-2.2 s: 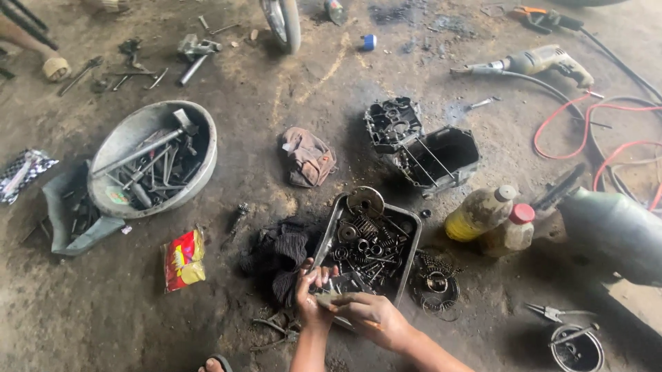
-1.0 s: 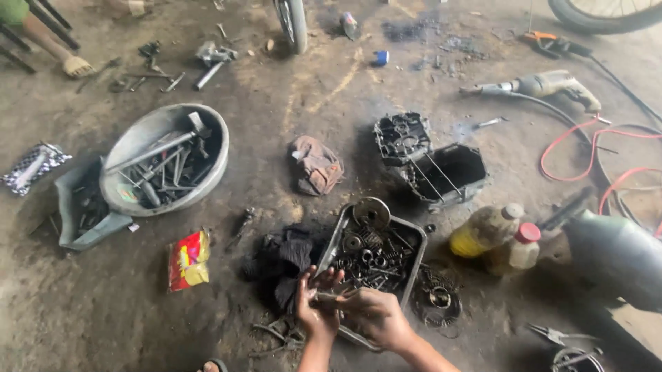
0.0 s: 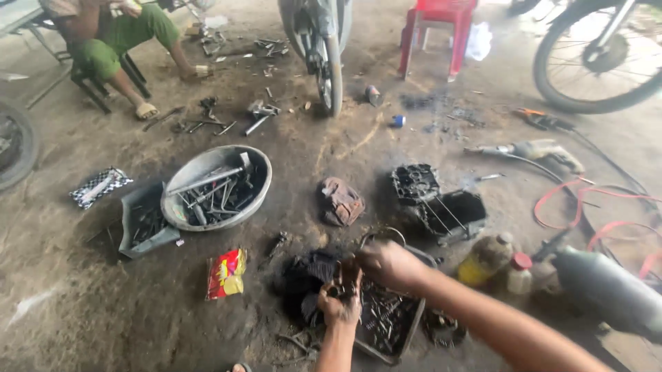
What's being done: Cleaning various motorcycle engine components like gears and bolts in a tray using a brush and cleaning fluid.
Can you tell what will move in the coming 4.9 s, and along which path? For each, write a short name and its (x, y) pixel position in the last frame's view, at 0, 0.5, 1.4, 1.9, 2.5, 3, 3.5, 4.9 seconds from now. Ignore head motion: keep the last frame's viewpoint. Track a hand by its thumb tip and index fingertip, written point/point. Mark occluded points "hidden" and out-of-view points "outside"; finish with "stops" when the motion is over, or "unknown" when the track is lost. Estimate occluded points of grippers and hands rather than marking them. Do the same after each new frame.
wooden-handled paintbrush: (364, 258) (357, 242) (369, 307) (384, 278) (399, 280) (401, 282) (404, 286) (398, 280)
metal gear shift fork: (340, 284) (330, 278) (346, 283) (348, 287) (354, 289) (357, 285) (359, 279) (359, 280)
left hand: (332, 285)/(332, 283) (317, 285)/(316, 275) (330, 285)/(343, 275) (343, 294)/(347, 295) (349, 298)/(352, 294) (352, 299)/(355, 289) (350, 296)/(354, 272) (354, 295)/(361, 284)
right hand: (364, 270)/(362, 263) (362, 256)/(351, 242) (364, 314)/(367, 313) (374, 278)/(374, 267) (387, 283)/(389, 269) (392, 284)/(396, 270) (398, 291)/(400, 277) (390, 281)/(395, 272)

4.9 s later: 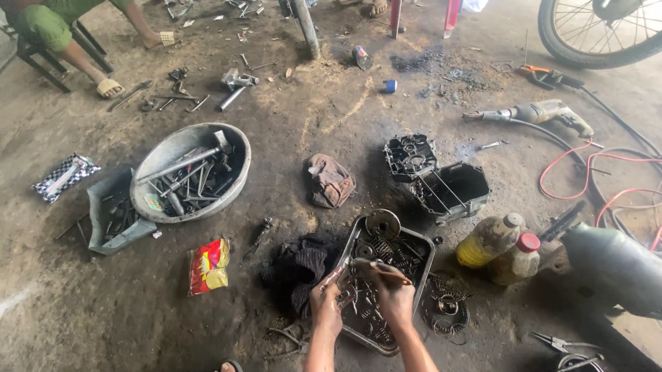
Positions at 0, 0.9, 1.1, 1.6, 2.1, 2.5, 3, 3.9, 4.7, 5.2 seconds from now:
wooden-handled paintbrush: (381, 273) (361, 282) (375, 275) (365, 280) (367, 279) (368, 279) (362, 283) (361, 287) (356, 316) (350, 289)
metal gear shift fork: (341, 277) (342, 285) (343, 285) (345, 282) (344, 285) (346, 287) (341, 285) (336, 290) (315, 275) (312, 282)
left hand: (338, 293)/(344, 281) (336, 285)/(343, 278) (341, 294)/(344, 290) (337, 289)/(345, 278) (339, 291)/(345, 278) (340, 291)/(348, 283) (336, 288)/(341, 273) (318, 285)/(336, 268) (312, 277)/(318, 270) (308, 279)/(320, 273)
right hand: (372, 275)/(377, 264) (348, 291)/(347, 277) (367, 280)/(368, 269) (352, 286)/(351, 273) (356, 284)/(354, 273) (355, 286)/(354, 273) (347, 287)/(347, 279) (352, 297)/(347, 290) (350, 318)/(350, 312) (339, 294)/(340, 285)

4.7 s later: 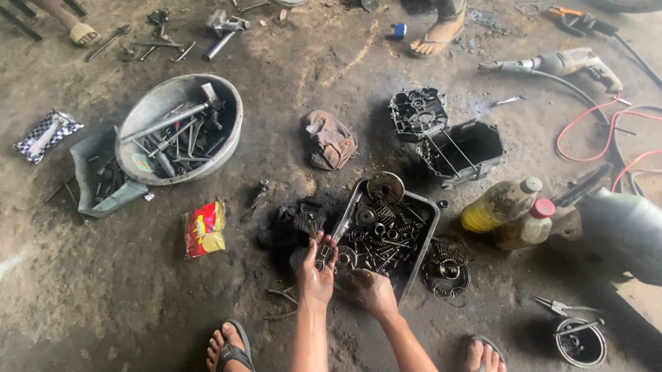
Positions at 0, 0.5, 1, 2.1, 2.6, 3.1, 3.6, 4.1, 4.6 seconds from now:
wooden-handled paintbrush: (358, 279) (352, 254) (350, 254) (370, 246) (352, 257) (342, 263) (359, 254) (380, 238) (418, 251)
metal gear shift fork: (317, 240) (314, 246) (313, 247) (313, 236) (322, 235) (321, 236) (318, 246) (338, 238) (343, 251)
left hand: (313, 242)/(320, 234) (309, 243)/(322, 237) (307, 241)/(323, 235) (311, 238)/(322, 226) (305, 240)/(336, 231) (296, 246)/(336, 231) (289, 249)/(330, 236) (336, 251)/(336, 270) (342, 268)/(337, 259)
right hand: (352, 282)/(352, 275) (341, 259)/(342, 249) (336, 256)/(334, 239) (357, 250)/(355, 231) (333, 264)/(327, 250) (328, 269)/(321, 254) (350, 259)/(342, 256) (370, 243)/(369, 224) (406, 243)/(407, 252)

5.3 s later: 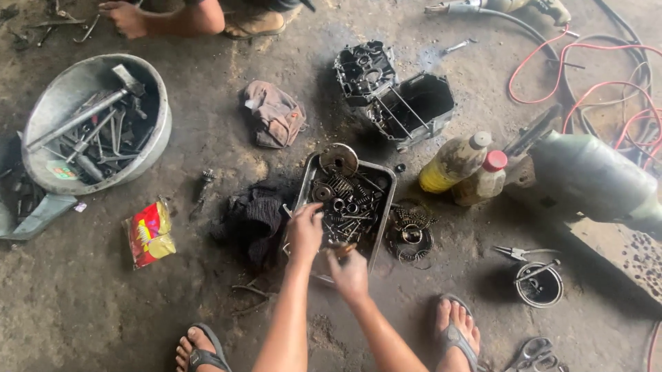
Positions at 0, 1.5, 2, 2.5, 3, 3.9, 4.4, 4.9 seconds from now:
wooden-handled paintbrush: (341, 251) (331, 242) (322, 247) (322, 255) (309, 249) (310, 251) (324, 253) (321, 261)
metal gear shift fork: (294, 220) (295, 227) (296, 230) (294, 231) (292, 230) (296, 233) stops
left hand: (320, 216)/(323, 207) (301, 243)/(298, 244) (302, 237)/(304, 225) (287, 234)/(287, 232) (295, 242)/(300, 237) (316, 260)/(309, 252) (311, 243)/(307, 235) (274, 235)/(294, 236)
right hand: (328, 251)/(331, 252) (318, 249)/(317, 242) (307, 252)/(305, 245) (315, 259)/(318, 260) (300, 255)/(297, 243) (297, 257)/(300, 249) (314, 261)/(313, 259) (313, 265)/(314, 258)

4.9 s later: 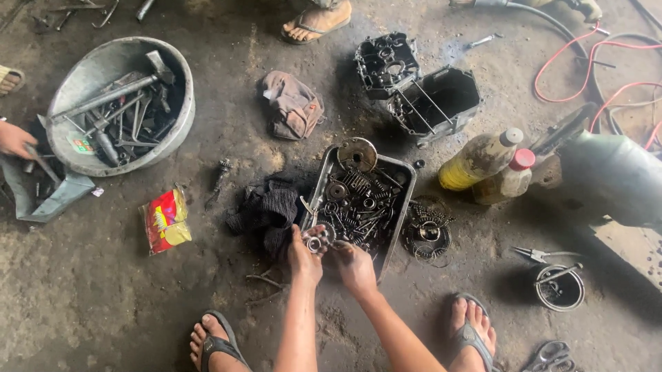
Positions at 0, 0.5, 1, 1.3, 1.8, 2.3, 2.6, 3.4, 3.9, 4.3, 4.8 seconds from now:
wooden-handled paintbrush: (340, 251) (367, 223) (335, 235) (335, 232) (334, 238) (344, 247) (352, 236) (360, 226) (362, 223) (366, 220) (387, 216)
left hand: (294, 223)/(314, 225) (327, 231)/(318, 231) (310, 233)/(321, 228) (303, 222)/(322, 224) (303, 219)/(313, 223) (296, 226)/(308, 227) (312, 235)/(309, 217) (300, 224)/(295, 205) (319, 226)/(318, 208) (318, 227)/(319, 207) (310, 237)/(306, 222)
right hand: (333, 254)/(334, 248) (355, 223)/(354, 218) (323, 235)/(325, 231) (315, 232)/(318, 232) (321, 244)/(321, 248) (335, 253)/(340, 255) (339, 241)/(339, 235) (344, 225)/(346, 212) (337, 223)/(339, 210) (338, 221)/(340, 211) (371, 213)/(372, 208)

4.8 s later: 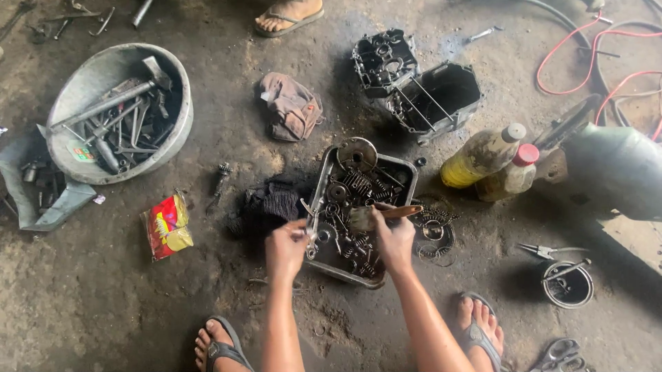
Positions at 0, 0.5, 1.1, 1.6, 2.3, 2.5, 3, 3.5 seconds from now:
wooden-handled paintbrush: (386, 215) (396, 210) (378, 223) (353, 240) (339, 235) (336, 243) (327, 240) (374, 220)
left hand: (310, 237)/(306, 223) (339, 247)/(334, 241) (329, 240)/(328, 227) (307, 230)/(316, 227) (304, 226)/(326, 219) (291, 229)/(314, 218) (285, 230)/(311, 221) (328, 234)/(330, 228)
right hand: (369, 212)/(371, 207) (379, 208)/(382, 212) (364, 225)/(370, 231) (342, 242)/(347, 244) (329, 245)/(331, 247) (323, 253)/(326, 258) (318, 254)/(319, 255) (362, 221)/(366, 225)

